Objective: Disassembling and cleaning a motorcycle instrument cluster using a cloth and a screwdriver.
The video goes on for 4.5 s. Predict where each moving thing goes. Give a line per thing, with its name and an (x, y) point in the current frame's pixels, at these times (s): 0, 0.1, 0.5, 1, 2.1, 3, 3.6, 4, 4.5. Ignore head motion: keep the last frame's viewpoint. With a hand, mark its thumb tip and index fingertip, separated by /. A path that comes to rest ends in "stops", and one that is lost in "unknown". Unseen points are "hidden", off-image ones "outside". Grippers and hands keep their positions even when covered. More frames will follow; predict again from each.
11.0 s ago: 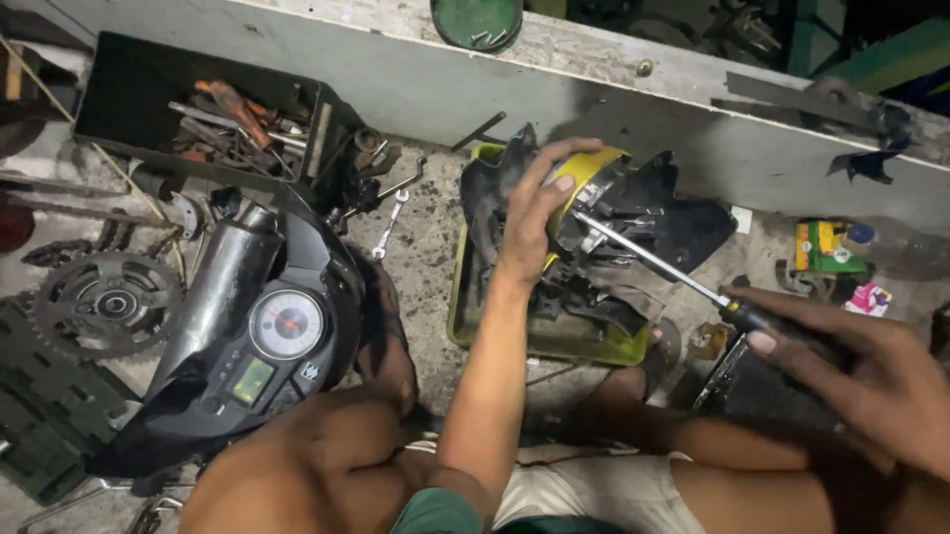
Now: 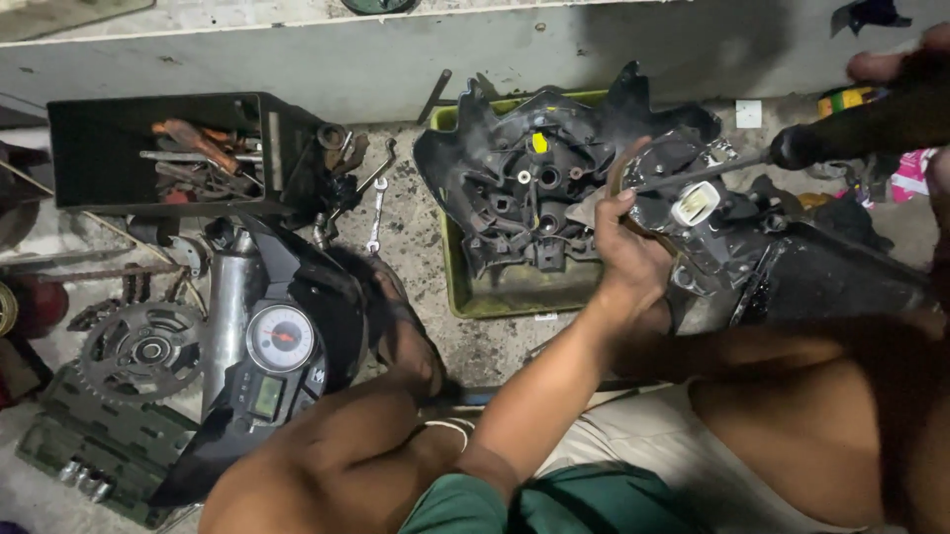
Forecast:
black and yellow screwdriver: hidden (785, 149) (758, 133) (779, 73) (635, 184) (590, 139) (581, 131) (556, 149) (548, 152)
yellow-rimmed instrument cluster with white connector: (692, 212) (694, 210) (681, 201) (663, 190) (631, 218) (597, 203) (570, 192) (572, 196) (560, 202)
left hand: (631, 202)/(640, 138) (633, 202)/(646, 137) (618, 198)/(627, 135) (608, 189)/(607, 127) (593, 160)/(613, 127) (551, 164)/(557, 133) (525, 163)/(517, 129) (519, 159)/(522, 134) (506, 157)/(486, 148)

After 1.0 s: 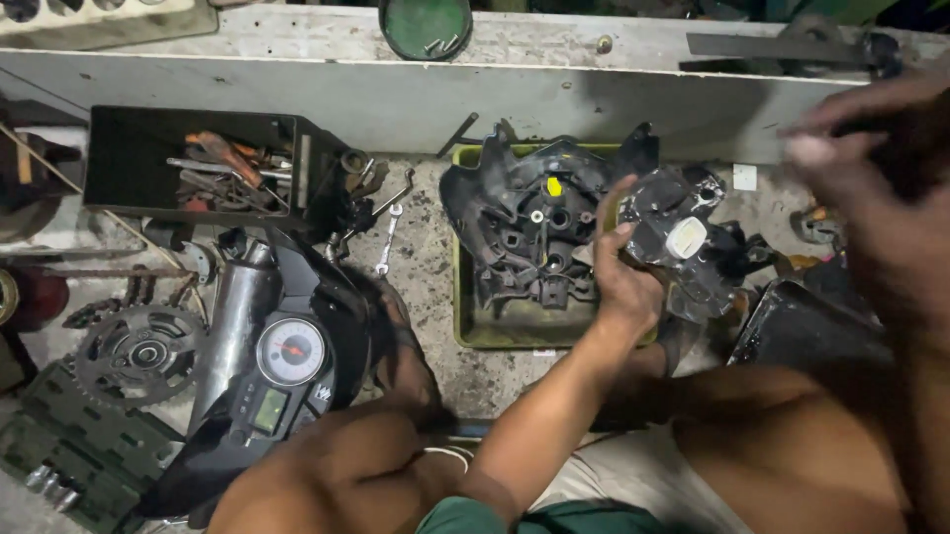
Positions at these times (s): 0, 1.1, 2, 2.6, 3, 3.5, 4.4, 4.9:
black and yellow screwdriver: (802, 148) (655, 233) (614, 187) (606, 179) (582, 194) (574, 196) (569, 202) (564, 217)
yellow-rimmed instrument cluster with white connector: (683, 242) (648, 264) (616, 248) (591, 235) (593, 239) (581, 243) (570, 232) (562, 199)
left hand: (630, 236)/(633, 178) (616, 207)/(636, 178) (575, 207)/(582, 179) (552, 204)/(545, 172) (546, 200)/(550, 177) (533, 197)/(513, 186) (536, 206)/(524, 183) (535, 202)/(522, 166)
right hand: (802, 154)/(819, 123) (688, 236)/(665, 199) (609, 218)/(623, 190) (590, 205)/(609, 203) (572, 222)/(580, 183) (569, 218)/(577, 187) (559, 221)/(572, 192) (570, 226)/(574, 205)

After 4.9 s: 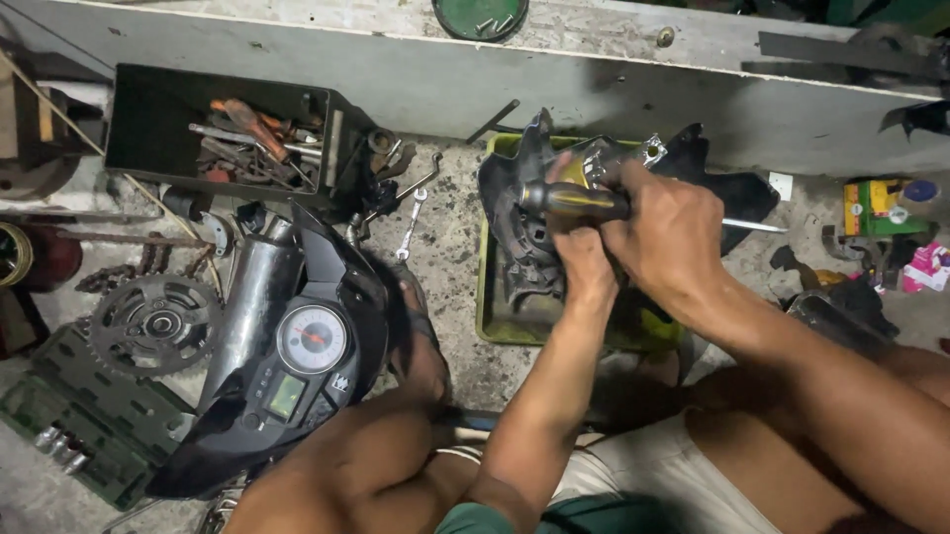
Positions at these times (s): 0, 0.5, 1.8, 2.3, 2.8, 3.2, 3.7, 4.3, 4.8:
black and yellow screwdriver: (606, 205) (585, 81) (880, 211) (815, 290) (783, 291) (796, 295) (802, 250) (792, 227) (834, 247)
yellow-rimmed instrument cluster with white connector: (609, 185) (574, 194) (625, 191) (635, 193) (633, 195) (647, 195) (644, 199) (648, 194) (710, 234)
left hand: (582, 187)/(572, 145) (498, 187)/(519, 158) (533, 162)/(626, 120) (546, 166)/(631, 130) (562, 155)/(652, 127) (571, 158)/(640, 139) (575, 162)/(621, 148) (577, 166)/(624, 140) (640, 193)/(668, 175)
right hand: (611, 214)/(618, 192) (585, 105)/(593, 74) outside (771, 320)/(764, 296) (756, 319)/(774, 306) (723, 294)/(758, 267) (723, 246)/(798, 210) (875, 277)/(949, 207) outside

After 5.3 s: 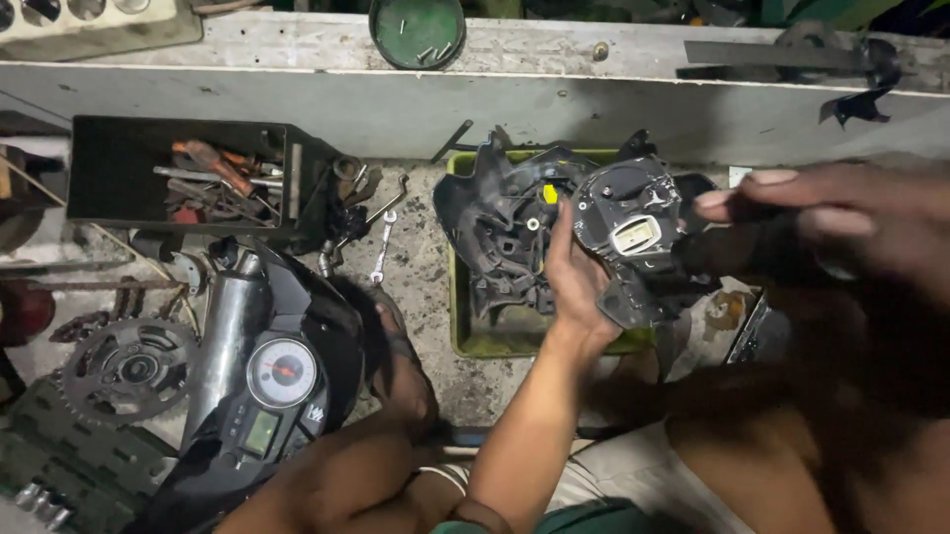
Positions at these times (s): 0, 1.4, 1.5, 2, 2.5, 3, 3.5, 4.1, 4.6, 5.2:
black and yellow screwdriver: (742, 245) (710, 305) (702, 307) (679, 303) (669, 264) (607, 305) (600, 315) (599, 318) (613, 280) (633, 262)
yellow-rimmed instrument cluster with white connector: (635, 237) (615, 233) (614, 235) (604, 231) (584, 223) (563, 221) (558, 212) (557, 211) (565, 207) (564, 204)
left hand: (563, 204)/(621, 183) (550, 199)/(610, 177) (547, 199)/(617, 179) (534, 204)/(577, 187) (518, 204)/(562, 184) (497, 211)/(537, 183) (485, 211)/(515, 187) (485, 213)/(515, 185) (496, 209)/(529, 184) (498, 206)/(536, 181)
right hand: (762, 284)/(759, 191) (752, 334)/(701, 285) (734, 351)/(686, 298) (708, 337)/(748, 324) (670, 310)/(700, 280) (633, 364)/(635, 346) (653, 415)/(642, 330) (639, 411)/(659, 359) (636, 337)/(657, 311) (626, 327)/(661, 288)

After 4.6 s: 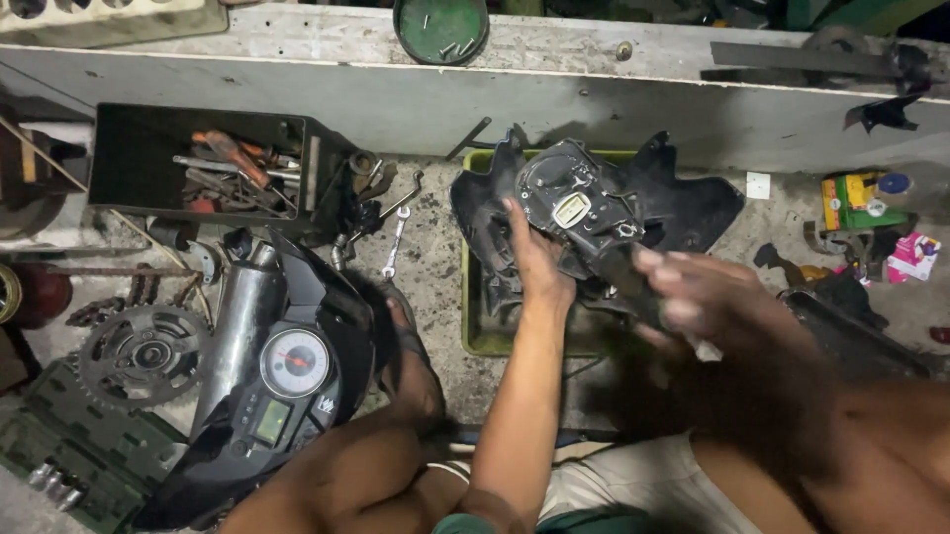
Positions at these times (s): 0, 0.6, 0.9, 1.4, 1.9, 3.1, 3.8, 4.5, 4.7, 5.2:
black and yellow screwdriver: (626, 279) (647, 262) (652, 253) (656, 246) (669, 239) (665, 247) (663, 260) (667, 243) (657, 258) (648, 269)
left hand: (507, 208)/(541, 185) (509, 206)/(548, 182) (516, 202)/(551, 181) (516, 202)/(557, 183) (517, 204)/(557, 181) (520, 203)/(557, 185) (522, 200)/(559, 182) (521, 203)/(560, 186) (519, 203)/(555, 183) (523, 199)/(560, 177)
right hand: (647, 337)/(671, 309) (637, 327)/(676, 287) (658, 300)/(692, 292) (674, 276)/(698, 263) (702, 286)/(701, 253) (663, 277)/(696, 264) (648, 296)/(693, 273) (661, 276)/(686, 262) (657, 303)/(682, 260) (649, 319)/(683, 279)

